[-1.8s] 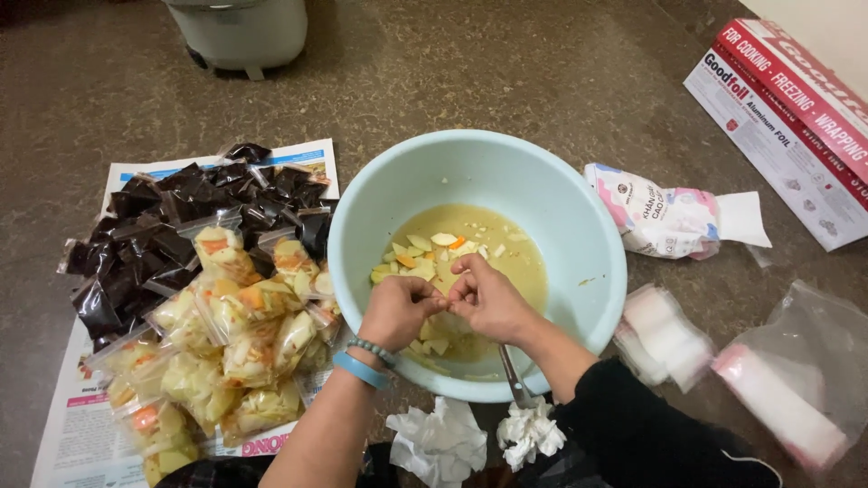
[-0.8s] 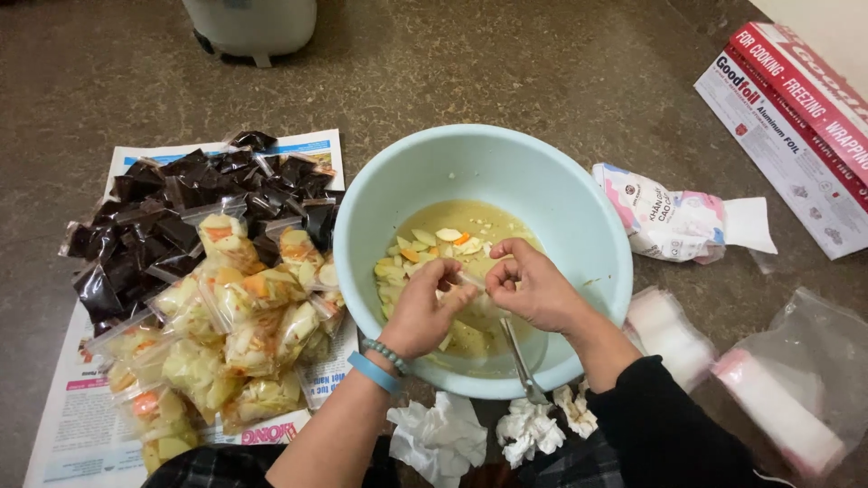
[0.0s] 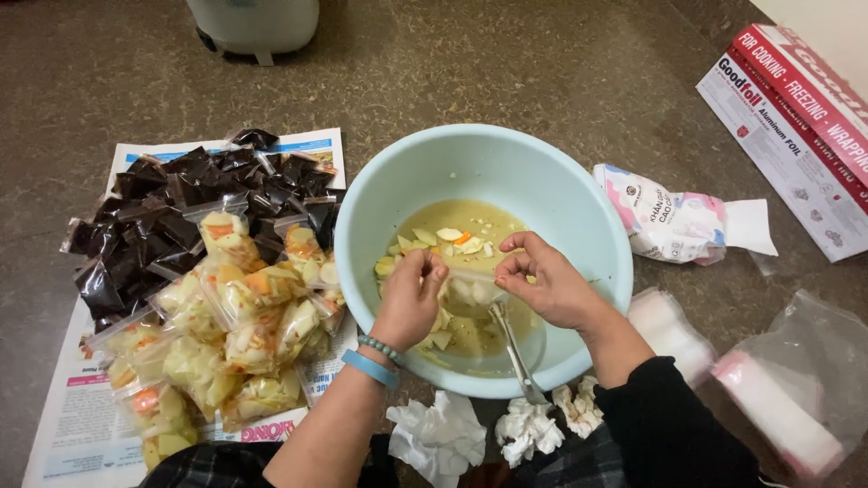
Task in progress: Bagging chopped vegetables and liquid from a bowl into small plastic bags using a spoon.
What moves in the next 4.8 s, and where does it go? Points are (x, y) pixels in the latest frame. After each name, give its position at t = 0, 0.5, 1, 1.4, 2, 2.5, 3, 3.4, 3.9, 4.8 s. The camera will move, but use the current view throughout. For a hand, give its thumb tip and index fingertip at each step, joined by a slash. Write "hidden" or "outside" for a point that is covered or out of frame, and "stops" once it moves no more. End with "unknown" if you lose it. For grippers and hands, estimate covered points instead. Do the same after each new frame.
small zip bag of vegetables: (469, 294) (472, 293) (449, 265) (279, 234) (275, 262) stops
small clear zip bag: hidden hidden hidden hidden hidden hidden hidden (649, 316) (602, 392) outside
crumpled white tissue: (437, 436) (437, 436) (437, 436) (437, 436) (409, 435) (391, 446) (421, 427) (425, 423) hidden hidden
left hand: (441, 267)/(440, 279) (455, 276)/(441, 283) (433, 246)/(423, 255) (221, 208)/(221, 223) (400, 419)/(380, 378) (392, 449)/(397, 447) (427, 422)/(412, 417) (425, 451)/(440, 400) outside/(526, 442) outside/(373, 461)
right hand: (503, 284)/(500, 250) (502, 275)/(505, 247) (516, 241)/(535, 225) (534, 248)/(555, 222) (421, 452)/(422, 448) (409, 485)/(385, 455) (667, 420)/(646, 404) (650, 348)/(664, 344) (629, 460)/(607, 440) outside

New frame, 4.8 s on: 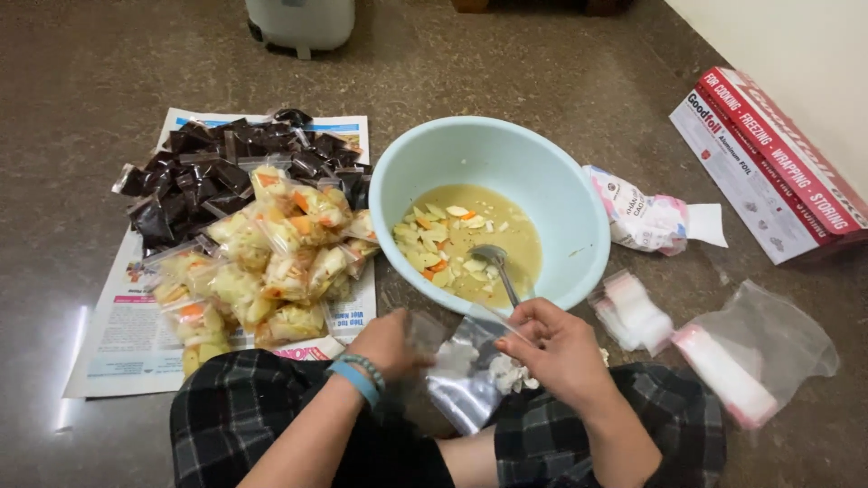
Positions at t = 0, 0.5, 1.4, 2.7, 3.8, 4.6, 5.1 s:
small clear zip bag: (468, 369) (463, 334) (471, 349) (466, 218) (402, 166) (411, 165) (451, 206)
small clear zip bag: (423, 339) (406, 313) stops
metal spoon: (503, 274) (503, 274) (503, 274) hidden (505, 229) (494, 218) (560, 176)
left hand: (428, 366)/(407, 333) (460, 324)/(465, 335) (468, 343)/(459, 356) (440, 204)/(442, 204) (405, 175)/(401, 172) (414, 173)/(406, 168) (452, 219)/(446, 213)
right hand: (500, 347)/(506, 329) (476, 351)/(470, 325) (479, 354)/(463, 351) (455, 293)/(482, 204) (499, 215)/(493, 208) (513, 184)/(509, 193) (583, 133)/(573, 139)

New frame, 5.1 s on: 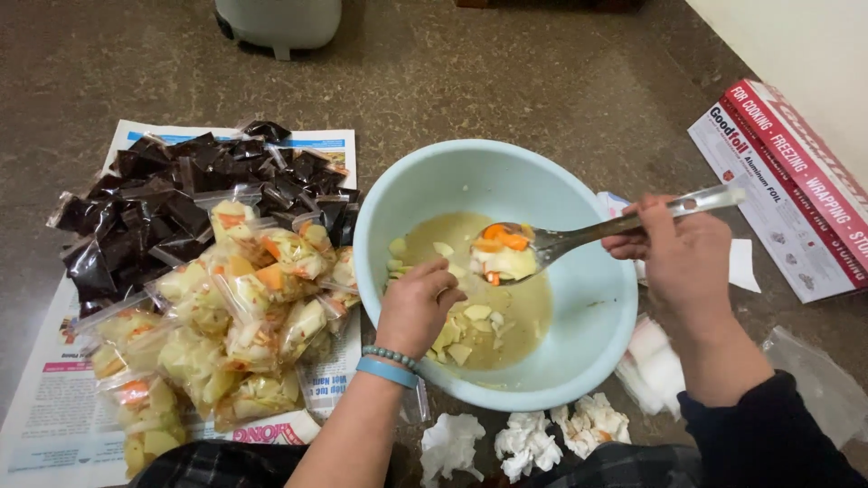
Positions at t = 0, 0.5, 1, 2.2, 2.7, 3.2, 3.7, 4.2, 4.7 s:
small clear zip bag: (458, 278) (457, 269) (444, 280) (427, 287) (434, 287) (402, 263) (412, 269) (429, 274) (422, 283)
metal spoon: (597, 232) (557, 268) (545, 272) (575, 254) (526, 285) (522, 260) (542, 268) (536, 262) (561, 271)
left hand: (459, 296)/(452, 287) (464, 288)/(454, 285) (449, 284)/(440, 285) (422, 300)/(415, 296) (425, 301)/(424, 295) (394, 261)/(394, 265) (408, 275)/(406, 274) (427, 294)/(424, 292) (416, 287)/(413, 285)
right hand: (649, 205)/(632, 209) (565, 261)/(553, 271) (564, 277)/(553, 275) (625, 234)/(612, 235) (531, 287)/(523, 290) (538, 259)/(531, 256) (587, 254)/(576, 253) (552, 259)/(538, 270) (567, 257)/(568, 266)

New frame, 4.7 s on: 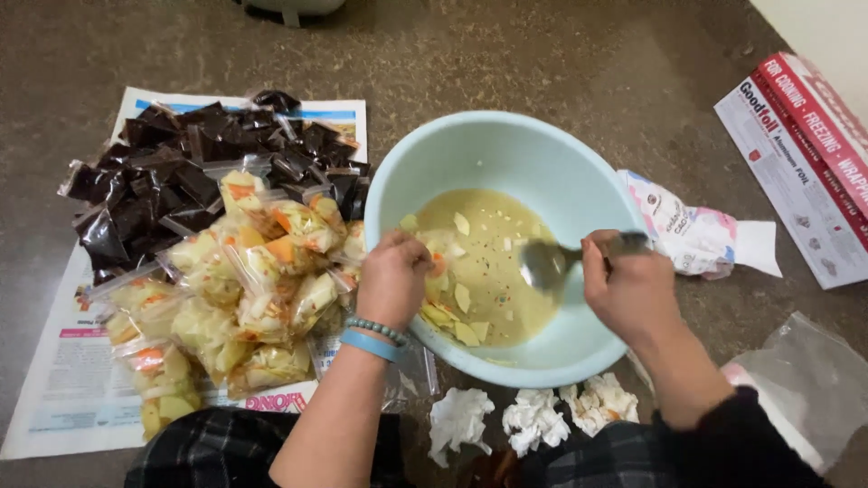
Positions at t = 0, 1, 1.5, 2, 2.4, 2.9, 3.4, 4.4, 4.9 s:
small clear zip bag: (435, 263) (441, 260) (442, 263) (435, 263) (441, 266) (448, 289) (461, 308) (457, 295) (458, 286)
metal spoon: (576, 255) (595, 236) (533, 243) (538, 292) (544, 299) stops
left hand: (429, 267)/(426, 265) (431, 270)/(430, 269) (435, 275)/(432, 270) (423, 262)/(428, 257) (428, 261)/(433, 261) (430, 268)/(441, 268) (434, 266)/(440, 283) (436, 274)/(438, 285) (428, 295)/(448, 266)
right hand: (587, 240)/(587, 249) (643, 220)/(627, 227) (536, 243)/(533, 243) (540, 307)/(525, 293) (499, 416)/(479, 325) (491, 286)/(479, 287) (509, 307)/(506, 312) (476, 311)/(475, 311) (484, 307)/(479, 310)

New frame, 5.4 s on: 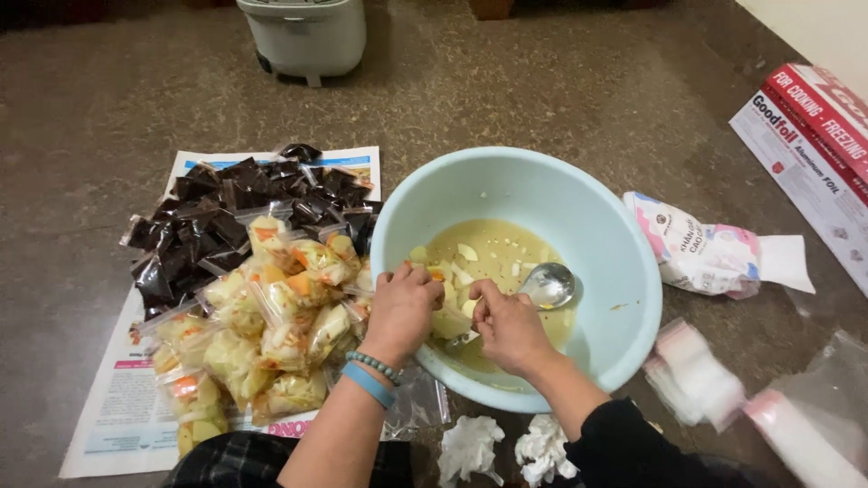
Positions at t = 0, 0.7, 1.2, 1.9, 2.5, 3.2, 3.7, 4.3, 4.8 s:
small clear zip bag: (453, 309) (452, 309) (454, 322) (465, 324) (469, 308) (469, 309) (285, 252) (299, 305) (299, 305)
small clear zip bag: (416, 404) (416, 404) (416, 404) (416, 404) (416, 404) (416, 404) (416, 404) (406, 395) (413, 447)
crumpled white tissue: (471, 450) (471, 450) (471, 450) (471, 450) (471, 450) (471, 450) (441, 480) (433, 471) (448, 481)
left hand: (436, 296)/(435, 307) (442, 298)/(437, 308) (440, 306)/(441, 310) (469, 305)/(466, 308) (447, 274)/(449, 290) (428, 273)/(444, 289) (236, 223)/(226, 243) (405, 375)/(411, 347) (404, 461)/(394, 386)
right hand: (484, 328)/(473, 300) (476, 331)/(462, 305) (473, 322)/(466, 301) (481, 313)/(482, 290) (508, 299)/(513, 280) (513, 301)/(519, 280) outside/(435, 472) outside/(466, 483) (445, 474)/(440, 486)

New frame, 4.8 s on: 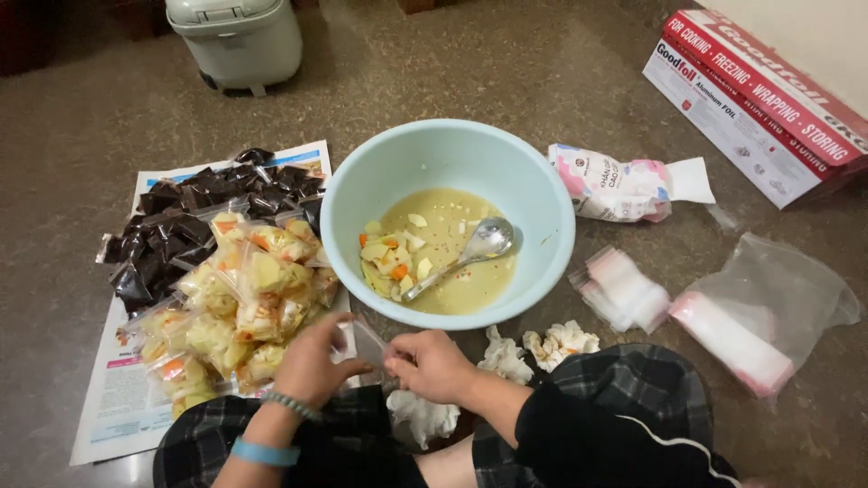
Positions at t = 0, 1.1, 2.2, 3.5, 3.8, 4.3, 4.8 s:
small clear zip bag: (366, 350) (408, 346) (418, 313) (334, 199) (331, 199) (327, 193) (371, 222)
metal spoon: (458, 262) (458, 262) (458, 262) (459, 250) (479, 203) (434, 223) (497, 201)
left hand: (367, 372)/(353, 318) (407, 338)/(405, 335) (424, 330)/(419, 338) (344, 209)/(338, 213) (342, 208)/(335, 211) (339, 201)/(332, 203) (370, 232)/(368, 231)
right hand: (395, 366)/(391, 375) (415, 356)/(409, 336) (444, 295)/(434, 291) (413, 276)/(417, 275) (469, 178)/(471, 178) (443, 199)/(445, 210) (533, 152)/(521, 175)

